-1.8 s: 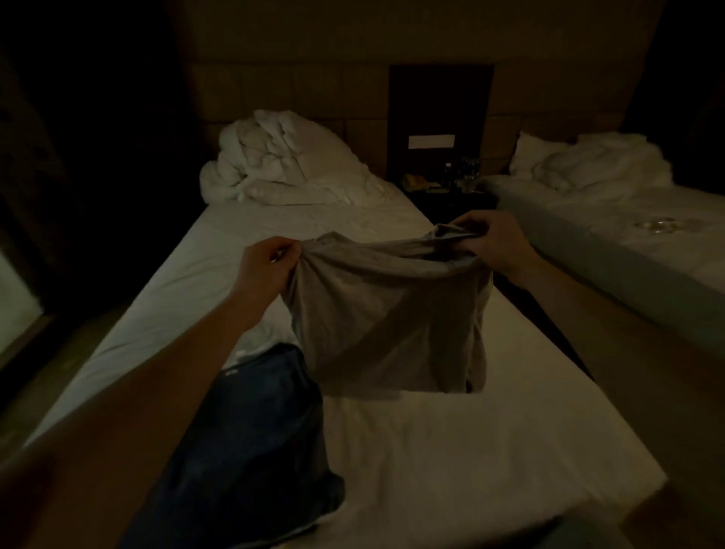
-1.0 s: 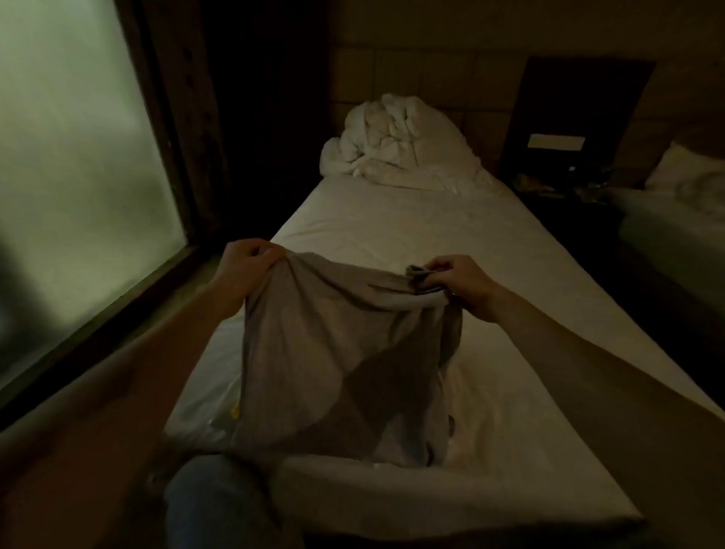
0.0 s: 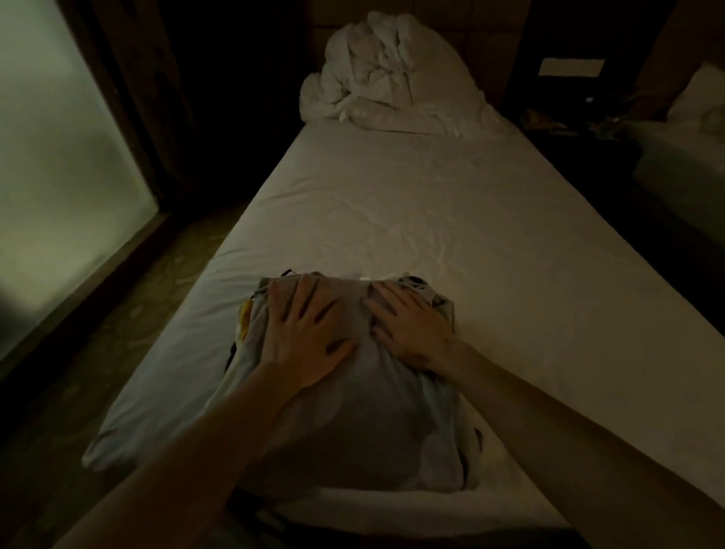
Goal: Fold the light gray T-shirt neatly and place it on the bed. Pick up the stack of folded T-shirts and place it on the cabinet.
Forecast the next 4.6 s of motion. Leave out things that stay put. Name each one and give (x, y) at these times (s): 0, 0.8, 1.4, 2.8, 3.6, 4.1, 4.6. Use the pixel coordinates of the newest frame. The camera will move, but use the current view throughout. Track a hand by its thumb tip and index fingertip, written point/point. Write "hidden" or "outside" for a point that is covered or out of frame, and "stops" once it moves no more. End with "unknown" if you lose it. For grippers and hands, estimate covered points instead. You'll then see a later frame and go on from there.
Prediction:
left hand: (354, 339)/(338, 302) (356, 328)/(324, 279) (347, 339)/(304, 295) (342, 334)/(306, 308) (310, 311)/(250, 272) (309, 342)/(302, 326) (318, 317)/(295, 308)
right hand: (373, 326)/(368, 299) (398, 317)/(409, 280) (400, 331)/(418, 287) (387, 303)/(420, 264) (375, 325)/(419, 326) (386, 318)/(404, 322) (405, 326)/(428, 326)

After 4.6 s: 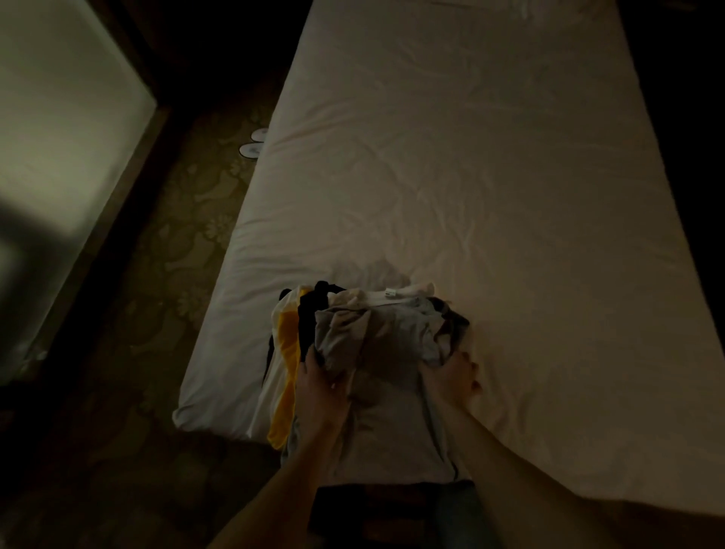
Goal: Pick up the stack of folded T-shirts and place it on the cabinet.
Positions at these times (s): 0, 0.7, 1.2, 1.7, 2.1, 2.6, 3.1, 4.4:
light gray T-shirt: (383, 391) (390, 390) (387, 399) (388, 394) (381, 396) (383, 400) (376, 406) (109, 361)
folded blue and off-white T-shirts: (385, 298) (390, 297) (397, 309) (394, 302) (394, 307) (398, 309) (387, 320) hidden
left hand: (347, 361)/(326, 344) (364, 367)/(341, 349) (372, 389)/(347, 358) (372, 352)/(356, 355) (360, 367)/(345, 350) (358, 367)/(339, 347) (324, 383)/(324, 372) outside
right hand: (422, 354)/(443, 347) (424, 341)/(451, 346) (415, 375)/(422, 352) (417, 362)/(426, 358) (417, 364)/(422, 364) (418, 364)/(433, 353) (428, 386)/(443, 374) (91, 290)/(162, 261)

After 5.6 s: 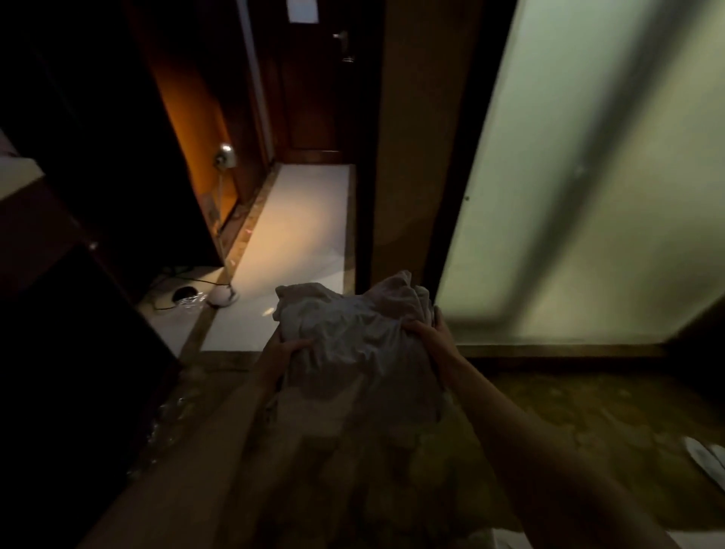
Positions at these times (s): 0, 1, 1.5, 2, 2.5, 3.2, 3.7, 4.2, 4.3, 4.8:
light gray T-shirt: (357, 357) (272, 198) (241, 160) (247, 133) (265, 104) (266, 88) (272, 72) (249, 65) (241, 63) (214, 62)
left hand: (318, 336)/(302, 321) (249, 225)/(232, 222) (232, 187)/(224, 184) (240, 155)/(238, 159) (256, 131)/(254, 130) (260, 114)/(257, 114) (263, 99)/(257, 107) (239, 100)/(231, 106) (233, 98)/(225, 108) (211, 103)/(205, 113)
right hand: (399, 320)/(423, 302) (304, 212)/(312, 212) (281, 178)/(296, 183) (283, 154)/(294, 158) (294, 128)/(303, 134) (290, 111)/(297, 114) (287, 96)/(293, 100) (257, 93)/(260, 96) (248, 93)/(250, 94) (218, 96)/(217, 97)

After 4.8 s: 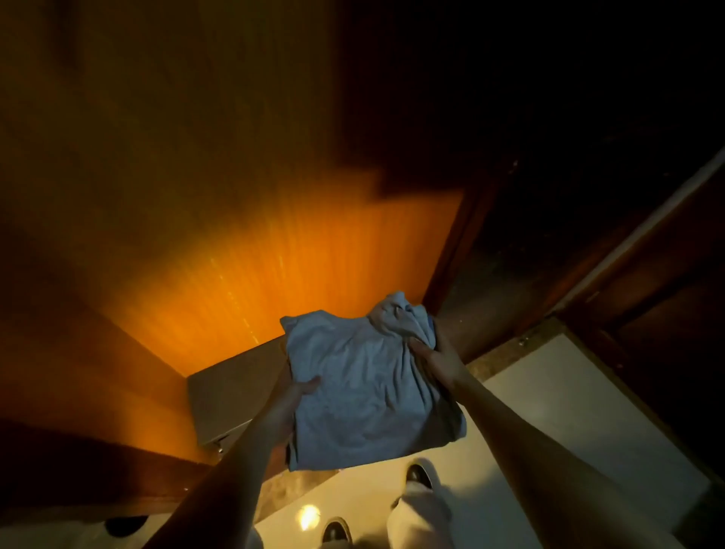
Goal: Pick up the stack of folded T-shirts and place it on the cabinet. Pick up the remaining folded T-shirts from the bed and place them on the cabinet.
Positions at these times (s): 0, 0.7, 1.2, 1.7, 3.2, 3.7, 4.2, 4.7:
light gray T-shirt: (368, 387) (369, 320) (362, 355) (359, 366) (356, 358) stops
left hand: (332, 376)/(322, 360) (330, 348)/(321, 339) (323, 355)/(328, 352) (330, 354)/(329, 355) (350, 355)/(339, 343) (355, 348)/(345, 333) (327, 319)/(308, 301) (312, 345)/(273, 341)
right hand: (409, 336)/(420, 317) (377, 313)/(379, 307) (373, 333)/(381, 326) (371, 339)/(375, 336) (350, 351)/(350, 336) (357, 342)/(357, 328) (343, 306)/(339, 283) (319, 317)/(305, 279)

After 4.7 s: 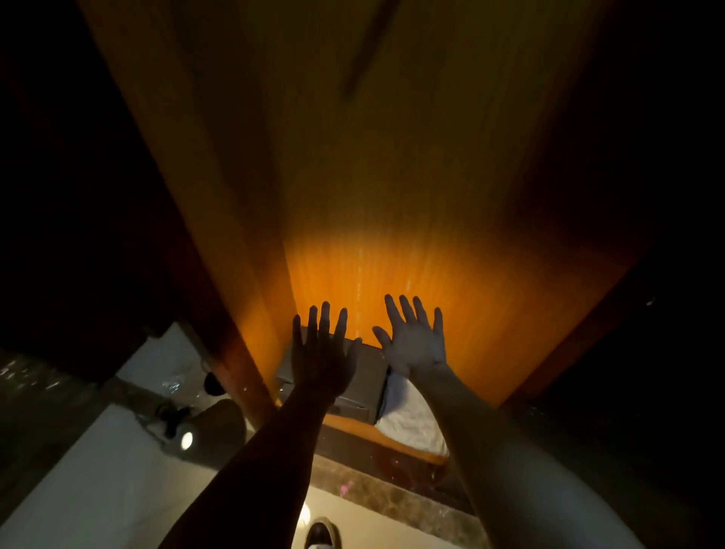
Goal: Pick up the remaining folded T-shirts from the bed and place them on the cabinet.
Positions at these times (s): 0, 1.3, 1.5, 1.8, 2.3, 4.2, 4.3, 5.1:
left hand: (357, 339)/(339, 318) outside outside outside outside outside outside outside
right hand: (377, 323)/(390, 292) outside outside outside outside outside outside outside

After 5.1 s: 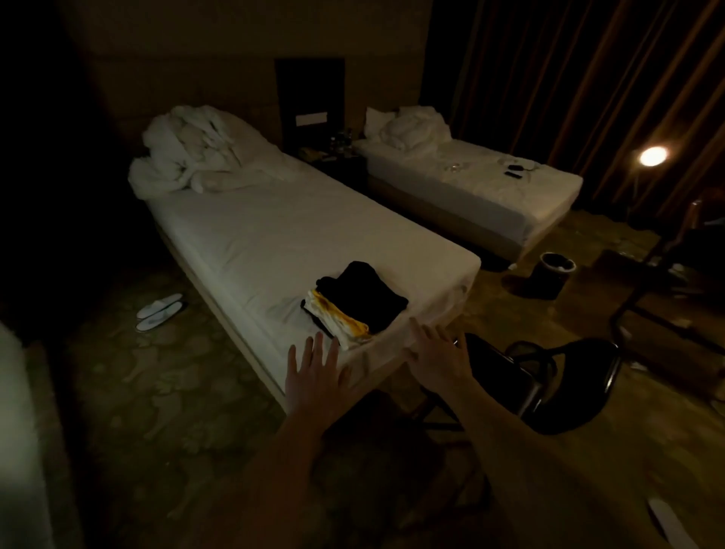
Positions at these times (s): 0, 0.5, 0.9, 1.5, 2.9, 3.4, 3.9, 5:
left hand: (351, 365)/(335, 334) (366, 312)/(348, 295) (346, 266)/(329, 256) (343, 256)/(322, 255) (345, 293)/(340, 294) (342, 299)/(331, 308) (350, 291)/(337, 307) (362, 302)/(340, 301)
right hand: (402, 344)/(412, 314) (394, 287)/(397, 267) (377, 247)/(379, 232) (372, 243)/(371, 233) (368, 281)/(370, 279) (365, 285)/(366, 289) (355, 304)/(351, 296) (360, 291)/(362, 292)

